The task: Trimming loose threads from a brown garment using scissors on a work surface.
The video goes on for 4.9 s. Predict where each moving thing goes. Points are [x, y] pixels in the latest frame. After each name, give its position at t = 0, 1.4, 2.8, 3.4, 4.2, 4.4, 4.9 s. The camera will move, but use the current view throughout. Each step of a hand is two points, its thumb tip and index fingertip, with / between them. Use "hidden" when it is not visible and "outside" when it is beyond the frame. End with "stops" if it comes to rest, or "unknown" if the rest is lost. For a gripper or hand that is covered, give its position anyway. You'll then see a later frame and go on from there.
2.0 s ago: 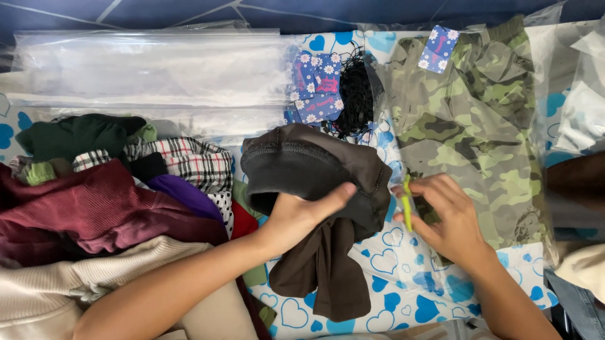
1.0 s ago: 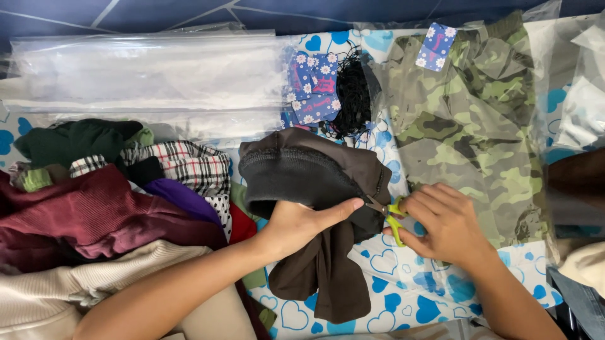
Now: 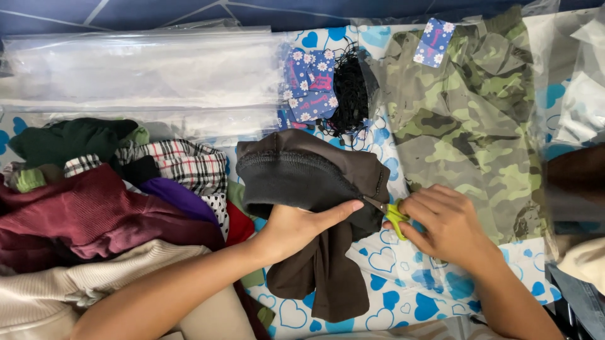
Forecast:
brown garment with black waistband: [320, 212] [319, 214] [320, 223] [320, 222] [323, 222] [324, 225] [318, 225]
left hand: [358, 212]/[352, 182] [357, 207]/[356, 192] [358, 209]/[355, 202] [356, 207]/[351, 204] [356, 207]/[352, 187] [357, 208]/[353, 188] [357, 208]/[341, 216]
right hand: [391, 219]/[406, 219] [394, 223]/[405, 220] [393, 223]/[407, 219] [390, 226]/[406, 217] [391, 222]/[397, 212] [391, 221]/[395, 210] [381, 222]/[393, 209]

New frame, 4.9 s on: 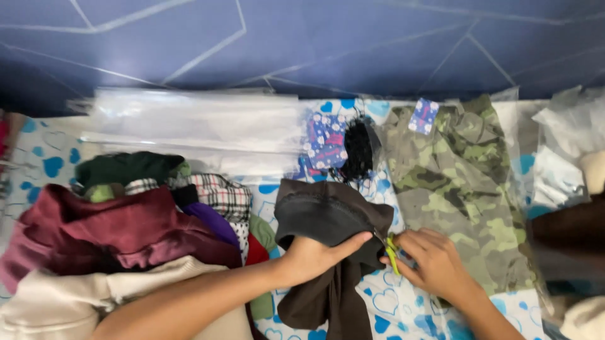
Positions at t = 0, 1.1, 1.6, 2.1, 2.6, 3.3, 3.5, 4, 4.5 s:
scissors with lime-green handles: [389, 248] [407, 207] [403, 261] [400, 316] [364, 281] [346, 308] [346, 305] [357, 313] [422, 241]
left hand: [367, 239]/[353, 246] [368, 233]/[358, 239] [365, 231]/[362, 225] [364, 230]/[363, 227] [364, 225]/[359, 227] [352, 210]/[347, 216] [354, 208]/[336, 224] [353, 209]/[344, 222] [353, 206]/[351, 218]
right hand: [389, 259]/[399, 248] [414, 211]/[408, 222] unknown

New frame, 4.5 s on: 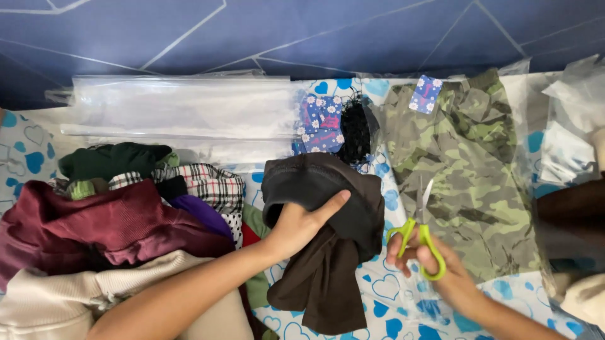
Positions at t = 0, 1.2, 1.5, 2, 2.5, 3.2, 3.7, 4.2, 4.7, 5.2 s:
brown garment with black waistband: [323, 238] [324, 231] [324, 229] [326, 230] [329, 232] [329, 237] [330, 237] [334, 235] stops
scissors with lime-green handles: [418, 232] [381, 224] [384, 223] [386, 225] [386, 229] stops
left hand: [345, 195]/[343, 207] [337, 204]/[337, 189] [344, 203]/[345, 190] [353, 210]/[354, 198] [356, 217]/[360, 205] [356, 227]/[357, 213] [358, 227]/[358, 216] [362, 228]/[352, 228] [366, 230]/[345, 237] [368, 227]/[369, 218]
right hand: [419, 245]/[392, 253] [384, 233]/[394, 227] [387, 228]/[397, 226] [388, 233]/[399, 228] [390, 237]/[400, 231] [391, 233]/[400, 233] [393, 235]/[400, 234] [395, 238]/[401, 236] [387, 243]/[405, 234] [386, 247]/[402, 235]

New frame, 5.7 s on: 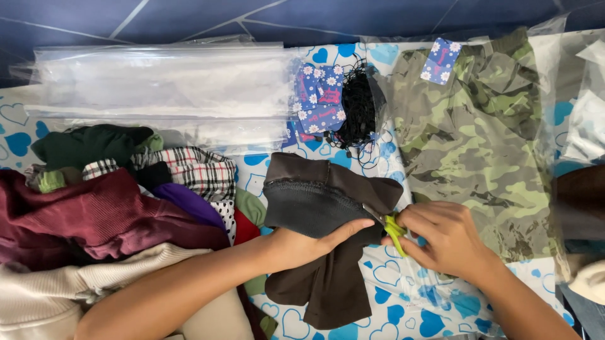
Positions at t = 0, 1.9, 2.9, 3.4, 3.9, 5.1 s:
left hand: [369, 226]/[355, 226] [364, 215]/[367, 213] [339, 215]/[358, 202] [342, 223]/[360, 211] [345, 225]/[367, 213] [363, 235]/[374, 201]
right hand: [387, 240]/[405, 231] [385, 231]/[409, 234] [394, 225]/[412, 225] [398, 234]/[413, 231] [394, 239]/[415, 236] [394, 233]/[413, 234]

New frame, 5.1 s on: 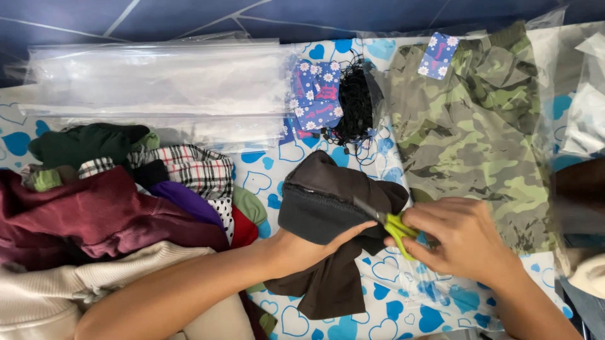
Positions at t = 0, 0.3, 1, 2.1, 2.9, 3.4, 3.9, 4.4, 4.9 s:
scissors with lime-green handles: [391, 224] [406, 235] [393, 223] [402, 215] [395, 225] [392, 220] [388, 227] [399, 218] [396, 223]
left hand: [362, 232]/[373, 198] [369, 229]/[379, 202] [359, 206]/[361, 196] [357, 208]/[340, 226] [358, 221]/[360, 211] [357, 228]/[363, 203] [360, 238]/[371, 210] [367, 232]/[365, 215] [361, 210]/[349, 220]
right hand: [393, 230]/[412, 230] [416, 244]/[415, 260] [386, 237]/[412, 232] [397, 230]/[421, 228] [394, 236]/[414, 233] [388, 234]/[412, 230] [385, 242]/[408, 237] [397, 231]/[411, 233] [391, 239]/[417, 232]

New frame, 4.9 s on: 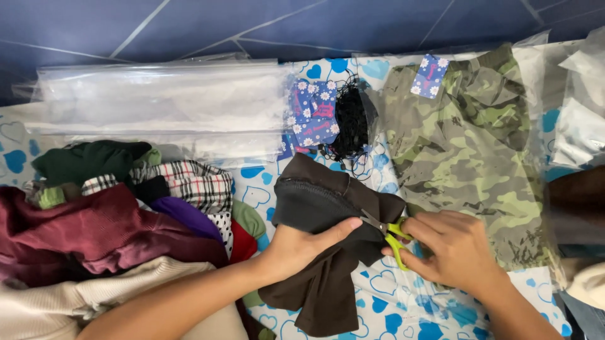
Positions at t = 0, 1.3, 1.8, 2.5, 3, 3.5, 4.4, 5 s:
scissors with lime-green handles: [390, 232] [385, 243] [382, 243] [391, 241] [387, 243] [383, 242] [401, 222] [395, 236]
left hand: [356, 221]/[344, 230] [357, 247]/[364, 214] [360, 245]/[366, 210] [364, 241]/[375, 217] [356, 239]/[366, 206] [362, 234]/[369, 203] [350, 219]/[340, 219] [352, 224]/[353, 195]
right hand: [385, 249]/[411, 241] [385, 256]/[403, 247] [380, 257]/[402, 250] [388, 256]/[409, 244] [389, 252]/[405, 248] [382, 253]/[402, 248] [390, 235]/[417, 235] [389, 254]/[415, 238]

